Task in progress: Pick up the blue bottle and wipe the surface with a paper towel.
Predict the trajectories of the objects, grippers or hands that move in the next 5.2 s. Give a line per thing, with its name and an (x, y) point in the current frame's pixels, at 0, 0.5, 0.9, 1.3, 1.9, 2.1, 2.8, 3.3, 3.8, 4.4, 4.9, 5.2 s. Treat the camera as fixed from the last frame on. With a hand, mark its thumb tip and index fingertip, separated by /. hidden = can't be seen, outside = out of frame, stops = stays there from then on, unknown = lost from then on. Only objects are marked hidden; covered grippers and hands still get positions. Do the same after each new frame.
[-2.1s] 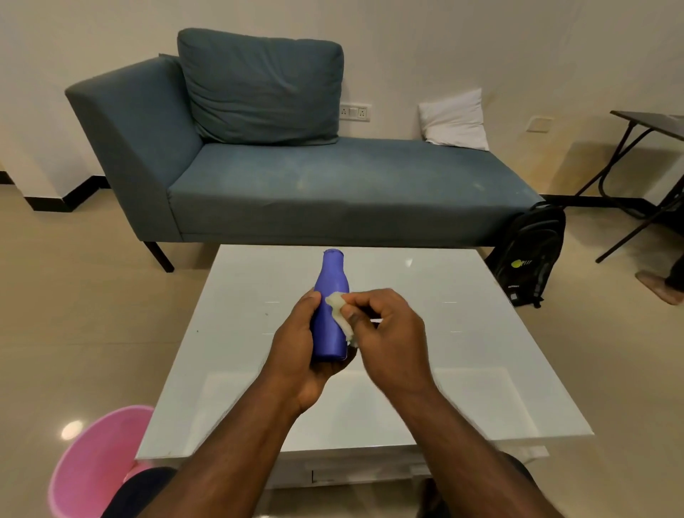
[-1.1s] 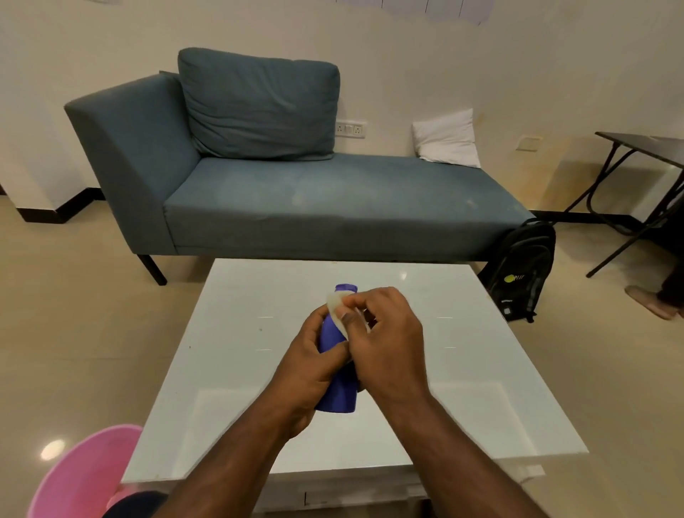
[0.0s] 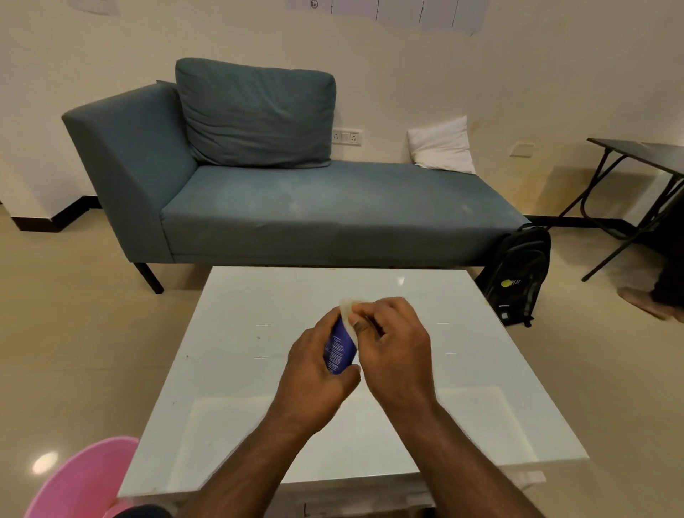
folded paper towel: (347, 316) (354, 310) (353, 317) (341, 329) (363, 325) (372, 327) (367, 339) (382, 313) (348, 334) (352, 332) (355, 317) (355, 318)
left hand: (365, 360)/(339, 316) (373, 362)/(341, 320) (371, 363)/(347, 319) (361, 359)/(339, 323) (353, 370)/(351, 331) (352, 375)/(355, 337) (345, 380)/(356, 350) (340, 380)/(351, 354) (344, 359)/(342, 337) (355, 361)/(346, 337) (360, 354)/(349, 333) (351, 328)/(348, 333)
right hand: (352, 322)/(358, 308) (352, 322)/(361, 308) (351, 327)/(355, 311) (338, 345)/(343, 322) (368, 313)/(358, 305) (370, 315)/(360, 312) (366, 326)/(358, 320) (392, 318)/(387, 303) (350, 346)/(347, 328) (353, 337)/(353, 321) (361, 323)/(357, 314) (363, 315)/(359, 308)

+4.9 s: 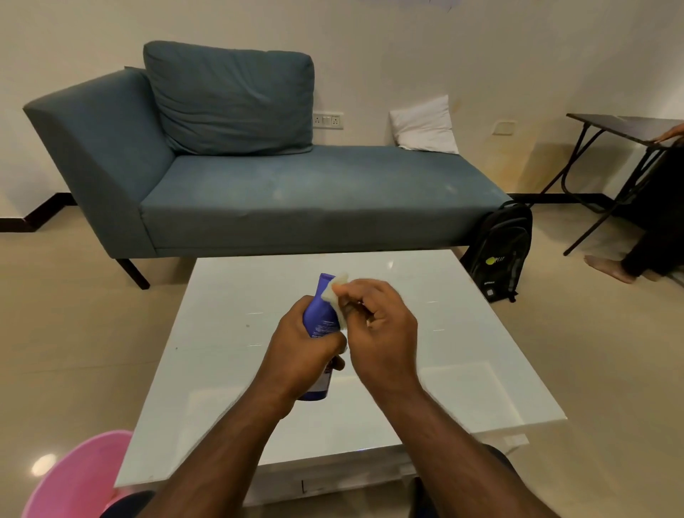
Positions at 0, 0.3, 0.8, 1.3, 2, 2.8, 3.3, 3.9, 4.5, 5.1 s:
blue bottle: (320, 333) (319, 341) (304, 341) (304, 342) (299, 347) (301, 332) (305, 333) (294, 322) (308, 320) (317, 323)
folded paper towel: (335, 297) (335, 297) (316, 318) (311, 321) (299, 327) (308, 324) (308, 309) (309, 329) (306, 332) (316, 310)
left hand: (343, 333)/(331, 314) (331, 307)/(330, 313) (295, 300)/(330, 328) (291, 298)/(323, 323) (294, 292)/(317, 313) (292, 303)/(308, 311) (295, 303)/(306, 307) (295, 299)/(315, 302) (301, 298)/(324, 310) (306, 300)/(326, 315)
right hand: (340, 303)/(337, 294) (343, 295)/(338, 287) (322, 305)/(319, 297) (319, 321)/(307, 317) (302, 334)/(296, 333) (315, 325)/(315, 312) (313, 315)/(314, 310) (320, 333)/(311, 324) (310, 331)/(307, 323) (321, 312)/(320, 305)

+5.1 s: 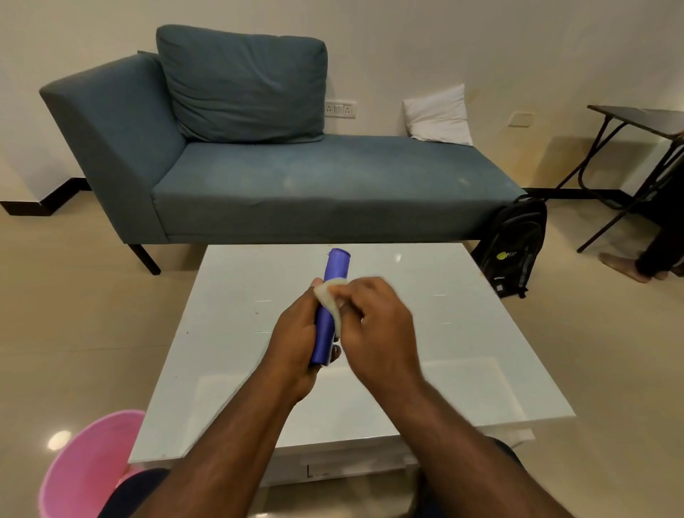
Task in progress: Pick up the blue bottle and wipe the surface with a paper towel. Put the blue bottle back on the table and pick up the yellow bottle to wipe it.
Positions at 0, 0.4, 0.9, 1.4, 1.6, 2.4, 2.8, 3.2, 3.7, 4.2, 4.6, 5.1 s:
blue bottle: (328, 311) (336, 317) (341, 320) (327, 319) (322, 317) (310, 321) (305, 347) (295, 359) (275, 327) (271, 322) stops
folded paper towel: (329, 298) (342, 284) (346, 280) (324, 320) (322, 324) (324, 338) (354, 367) (355, 367) (346, 365) stops
left hand: (319, 288)/(338, 304) (343, 295)/(337, 289) (353, 316)/(342, 289) (307, 300)/(331, 299) (307, 301)/(323, 292) (299, 308)/(316, 308) (300, 332)/(305, 332) (296, 354)/(284, 343) (275, 334)/(267, 317) (266, 333)/(265, 314) stops
right hand: (334, 299)/(333, 293) (352, 285)/(344, 280) (352, 286)/(349, 279) (330, 330)/(325, 316) (325, 335)/(322, 319) (333, 347)/(329, 336) (357, 357)/(357, 346) (360, 368)/(362, 353) (351, 364)/(352, 351) stops

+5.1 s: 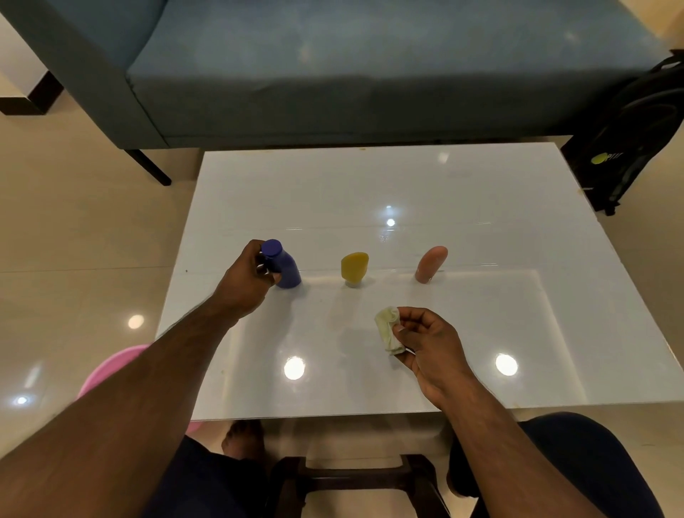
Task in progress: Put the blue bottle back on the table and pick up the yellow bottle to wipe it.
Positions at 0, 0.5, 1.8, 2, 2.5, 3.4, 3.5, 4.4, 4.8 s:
folded paper towel: (388, 329) (390, 329) (392, 331) (393, 328) (401, 328) (376, 337) (372, 345) (378, 356) (381, 356)
yellow bottle with white cap: (354, 268) (354, 268) (354, 268) (354, 268) (358, 267) (375, 378) (368, 391) (372, 440) (373, 429)
left hand: (277, 276)/(275, 252) (276, 279)/(274, 250) (325, 313)/(326, 295) (348, 297)/(333, 268) (362, 277)/(353, 266) (379, 394)/(379, 353) (380, 393)/(387, 358) (303, 377)/(413, 394) (302, 380)/(408, 376)
right hand: (395, 327)/(394, 311) (396, 327)/(396, 312) (398, 327)/(396, 313) (400, 326)/(399, 312) (406, 325)/(406, 312) (403, 338)/(387, 317) (397, 351)/(380, 324) (390, 392)/(375, 356) (379, 401)/(374, 350)

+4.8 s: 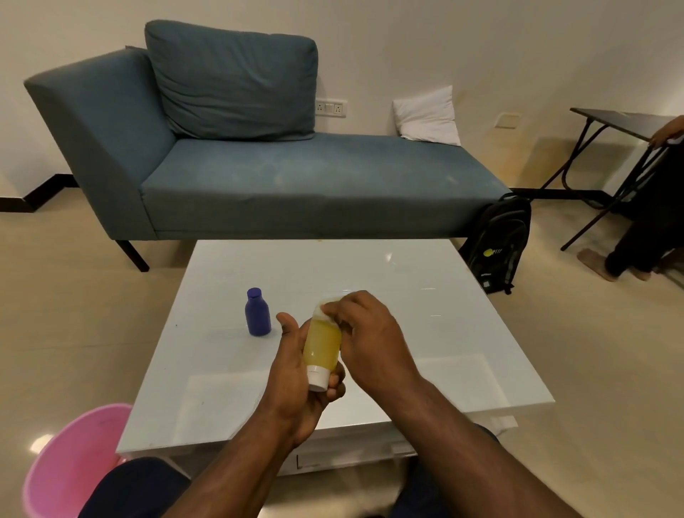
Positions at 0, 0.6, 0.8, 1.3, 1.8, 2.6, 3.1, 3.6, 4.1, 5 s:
folded paper towel: (325, 309) (307, 334) (322, 308) (314, 312) (314, 303) (318, 316) (311, 318) (311, 320) (314, 300) (308, 317)
yellow bottle with white cap: (322, 345) (312, 344) (319, 345) (313, 334) (315, 338) (315, 334) (312, 335) (310, 334) (315, 334) (301, 334)
left hand: (289, 313)/(339, 325) (286, 309)/(337, 321) (286, 309)/(334, 323) (287, 302)/(333, 312) (290, 306)/(331, 317) (296, 301)/(330, 316) (298, 310)/(332, 317) (294, 307)/(330, 314) (299, 310)/(328, 315) (288, 305)/(316, 312)
right hand: (324, 330)/(322, 308) (315, 351)/(306, 329) (327, 332)/(321, 308) (318, 337)/(313, 310) (317, 331)/(312, 306) (329, 327)/(320, 309) (315, 327)/(306, 317) (319, 338)/(308, 322) (322, 314)/(318, 295) (322, 329)/(309, 316)

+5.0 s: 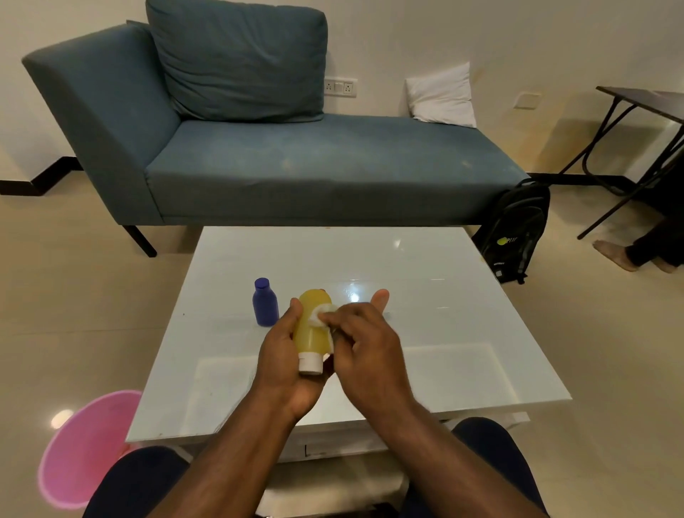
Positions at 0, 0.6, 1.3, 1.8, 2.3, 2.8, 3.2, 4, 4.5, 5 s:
folded paper towel: (320, 315) (321, 295) (322, 295) (306, 319) (303, 325) (314, 321) (315, 332) (307, 342) (304, 329) (310, 323)
yellow bottle with white cap: (312, 331) (318, 329) (319, 335) (312, 340) (309, 343) (312, 339) (312, 337) (309, 319) (314, 309) (315, 301)
left hand: (298, 301)/(327, 308) (315, 295)/(333, 295) (308, 294)/(334, 306) (284, 295)/(325, 308) (279, 296)/(324, 308) (301, 296)/(343, 310) (302, 296)/(335, 311) (290, 288)/(331, 293) (300, 289)/(334, 290) (309, 289)/(336, 301)
right hand: (335, 328)/(321, 314) (335, 300)/(324, 292) (328, 316)/(319, 297) (318, 339)/(307, 325) (320, 341)/(307, 332) (324, 334)/(320, 324) (329, 336)/(317, 321) (321, 366)/(305, 349) (310, 357)/(302, 341) (308, 351)/(302, 326)

